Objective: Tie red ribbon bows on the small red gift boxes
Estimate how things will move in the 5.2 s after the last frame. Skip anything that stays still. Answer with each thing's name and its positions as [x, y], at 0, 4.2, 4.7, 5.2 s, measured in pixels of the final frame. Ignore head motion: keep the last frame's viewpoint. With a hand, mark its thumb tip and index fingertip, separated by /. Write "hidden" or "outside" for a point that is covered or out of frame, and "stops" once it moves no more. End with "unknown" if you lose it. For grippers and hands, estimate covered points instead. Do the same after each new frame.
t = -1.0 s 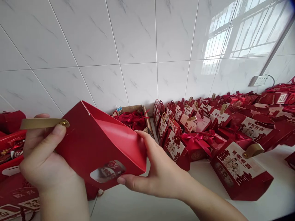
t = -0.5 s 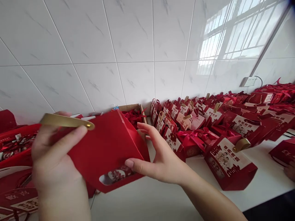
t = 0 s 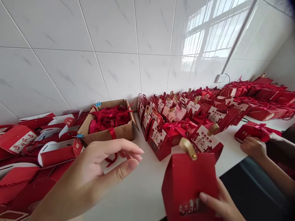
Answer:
red gift box with gold strap and window: [190, 185] [200, 140] stops
red satin ribbon: [112, 144] [112, 144] [135, 141] [153, 140]
right hand: [199, 188]/[194, 166] [132, 162]/[118, 151] [140, 136]/[130, 132] [153, 118]/[142, 109]

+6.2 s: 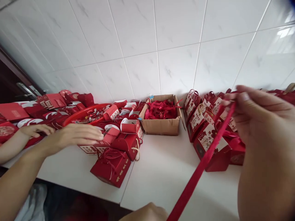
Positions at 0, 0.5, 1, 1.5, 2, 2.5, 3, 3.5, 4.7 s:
red satin ribbon: [203, 163] [221, 155] [235, 149] [203, 174] [203, 174] [204, 174] [203, 175] [210, 173] [201, 163]
small red gift box with cord handles: [111, 167] [112, 169] [142, 171] [176, 156] [175, 159] [179, 159] [178, 159] [178, 155] [173, 151]
left hand: [94, 130]/[104, 145] [112, 174]/[96, 167] [139, 188]/[122, 147] [171, 146]/[172, 131] [176, 135]/[174, 136] [172, 162]/[173, 167] [169, 176]/[157, 173] [185, 168]/[179, 138] [180, 134]/[182, 138]

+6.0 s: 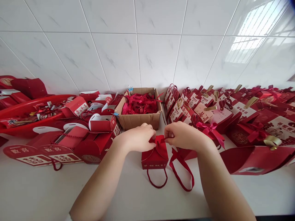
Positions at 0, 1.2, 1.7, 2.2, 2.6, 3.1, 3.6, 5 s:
red satin ribbon: [182, 165] [181, 164] [182, 164] [182, 163] [181, 160] [179, 146] [176, 159] [175, 161]
right hand: [169, 140]/[169, 141] [170, 140]/[168, 143] [169, 142]/[165, 142] [167, 138]/[165, 138] [159, 132]/[162, 136] [184, 115]/[186, 116] [151, 130]/[161, 137] [150, 134]/[159, 139]

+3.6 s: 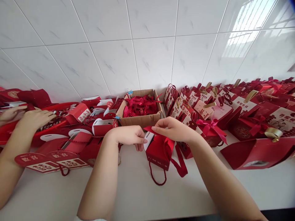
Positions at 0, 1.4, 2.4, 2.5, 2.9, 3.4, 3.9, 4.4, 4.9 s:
red satin ribbon: [177, 157] [177, 159] [142, 130] [142, 129] [134, 138] [135, 141] [136, 144] [138, 139] [138, 135]
small red gift box with cord handles: [159, 152] [158, 153] [157, 152] [157, 151] [154, 153] [153, 152] [152, 152] [149, 154] [149, 154]
left hand: [149, 143]/[143, 151] [147, 131]/[144, 136] [111, 101]/[115, 104] [110, 101]/[114, 104] [107, 108]/[106, 117] [130, 124]/[123, 127] [132, 135]/[124, 137] [124, 105]/[126, 113] [116, 96]/[117, 105]
right hand: [151, 130]/[162, 136] [151, 135]/[160, 139] [172, 149]/[172, 146] [173, 147]/[171, 146] [171, 143]/[164, 142] [159, 137]/[163, 141] [160, 138]/[173, 146] [180, 128]/[179, 126] [187, 107]/[183, 106]

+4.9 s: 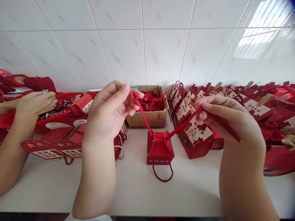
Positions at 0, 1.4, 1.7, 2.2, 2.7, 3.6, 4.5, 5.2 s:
red satin ribbon: [150, 130] [143, 127] [146, 127] [152, 133] [159, 136] [162, 139] [164, 132] [164, 131]
small red gift box with cord handles: [159, 149] [159, 149] [160, 154] [166, 166] [166, 169] [166, 168] [167, 163] [166, 161]
left hand: [131, 85]/[130, 96] [128, 84]/[122, 83] [131, 86]/[129, 80] [147, 99]/[139, 72] [159, 107]/[162, 84] [165, 115]/[168, 85] [166, 108]/[158, 76] [168, 110]/[167, 83]
right hand: [205, 104]/[199, 103] [185, 100]/[184, 101] [194, 96]/[194, 100] [201, 97]/[202, 97] [197, 104]/[199, 99] [197, 100]/[200, 96] [207, 97]/[219, 87] [201, 95]/[202, 90]

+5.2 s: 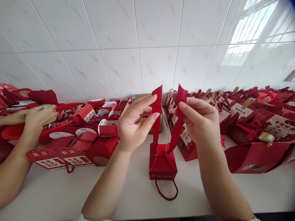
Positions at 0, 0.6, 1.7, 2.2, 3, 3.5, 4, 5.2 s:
red satin ribbon: [156, 133] [168, 119] [164, 118] [161, 135] [161, 128] [162, 123] [163, 143] [163, 157]
left hand: [158, 116]/[155, 97] [165, 120]/[169, 117] [168, 125]/[166, 116] [163, 132]/[159, 138] [155, 128]/[161, 130] [143, 121]/[140, 116] [121, 138]/[119, 133] [107, 158]/[106, 157]
right hand: [182, 104]/[182, 100] [172, 116]/[170, 123] [168, 115]/[163, 123] [172, 140]/[164, 144] [168, 128]/[179, 137] [184, 120]/[178, 125] [206, 143]/[203, 150] [221, 162]/[222, 170]

